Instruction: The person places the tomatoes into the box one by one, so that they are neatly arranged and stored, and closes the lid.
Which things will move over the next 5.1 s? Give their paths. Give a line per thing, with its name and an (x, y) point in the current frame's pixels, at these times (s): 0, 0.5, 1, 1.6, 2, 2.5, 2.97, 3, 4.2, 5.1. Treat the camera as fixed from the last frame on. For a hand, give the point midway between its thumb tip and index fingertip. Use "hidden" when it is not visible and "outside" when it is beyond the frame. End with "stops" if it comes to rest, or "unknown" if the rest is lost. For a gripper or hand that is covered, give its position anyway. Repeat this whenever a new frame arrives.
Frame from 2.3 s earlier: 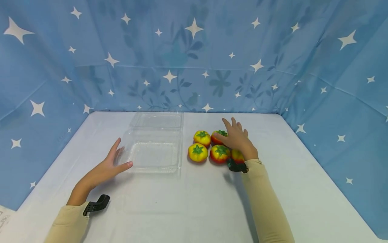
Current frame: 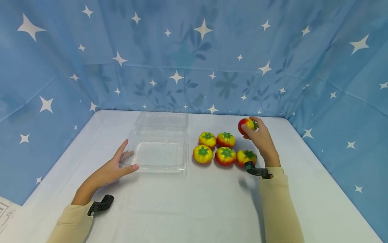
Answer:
red and yellow tomato: (247, 126) (222, 116) (191, 115) (162, 122) (153, 130) (146, 140) (142, 141) stops
right hand: (250, 120) (223, 110) (190, 109) (162, 121) (154, 128) (147, 138) (144, 141) (144, 141) (147, 138) (166, 128)

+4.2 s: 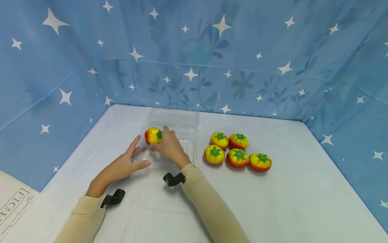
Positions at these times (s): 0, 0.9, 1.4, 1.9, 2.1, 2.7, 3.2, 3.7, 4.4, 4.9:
red and yellow tomato: (260, 162) (260, 162) (260, 162) (260, 162) (260, 162) (260, 162) (262, 161) (264, 158) (262, 148) (256, 143)
right hand: (160, 136) (179, 126) (213, 136) (240, 140) (245, 140) (257, 150) (256, 157) (260, 154) (259, 143) (255, 138)

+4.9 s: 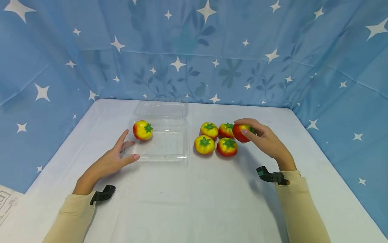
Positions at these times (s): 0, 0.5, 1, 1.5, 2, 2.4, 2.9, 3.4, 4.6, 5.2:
red and yellow tomato: (243, 132) (226, 128) (202, 123) (182, 121) (158, 124) (144, 135) (139, 142) (137, 145) stops
right hand: (243, 128) (224, 128) (200, 123) (181, 118) (156, 121) (143, 133) (136, 141) (139, 142) (150, 135) (184, 113)

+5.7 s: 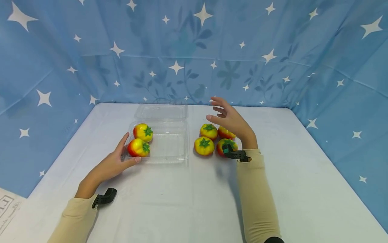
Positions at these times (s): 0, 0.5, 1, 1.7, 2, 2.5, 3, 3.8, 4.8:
red and yellow tomato: (227, 132) (227, 132) (227, 132) (227, 132) (227, 132) (227, 131) (229, 128) (232, 115) (202, 106)
right hand: (212, 107) (230, 114) (234, 122) (233, 129) (231, 129) (231, 130) (233, 128) (235, 112) (204, 104)

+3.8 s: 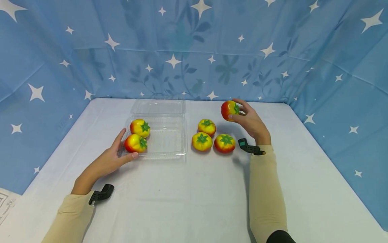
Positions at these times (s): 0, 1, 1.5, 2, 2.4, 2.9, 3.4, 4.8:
red and yellow tomato: (230, 111) (200, 102) (184, 107) (166, 113) (159, 118) (157, 125) (156, 127) (157, 128)
right hand: (234, 107) (202, 100) (185, 103) (167, 109) (159, 115) (158, 123) (158, 125) (159, 126)

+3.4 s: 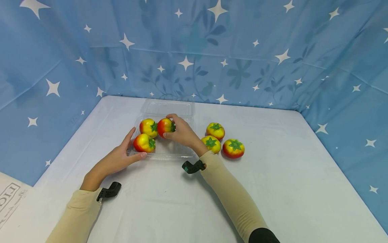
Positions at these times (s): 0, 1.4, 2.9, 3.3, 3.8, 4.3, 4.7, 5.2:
right hand: (168, 126) (168, 127) (181, 112) (193, 110) (212, 119) (227, 126) (233, 132) (235, 140)

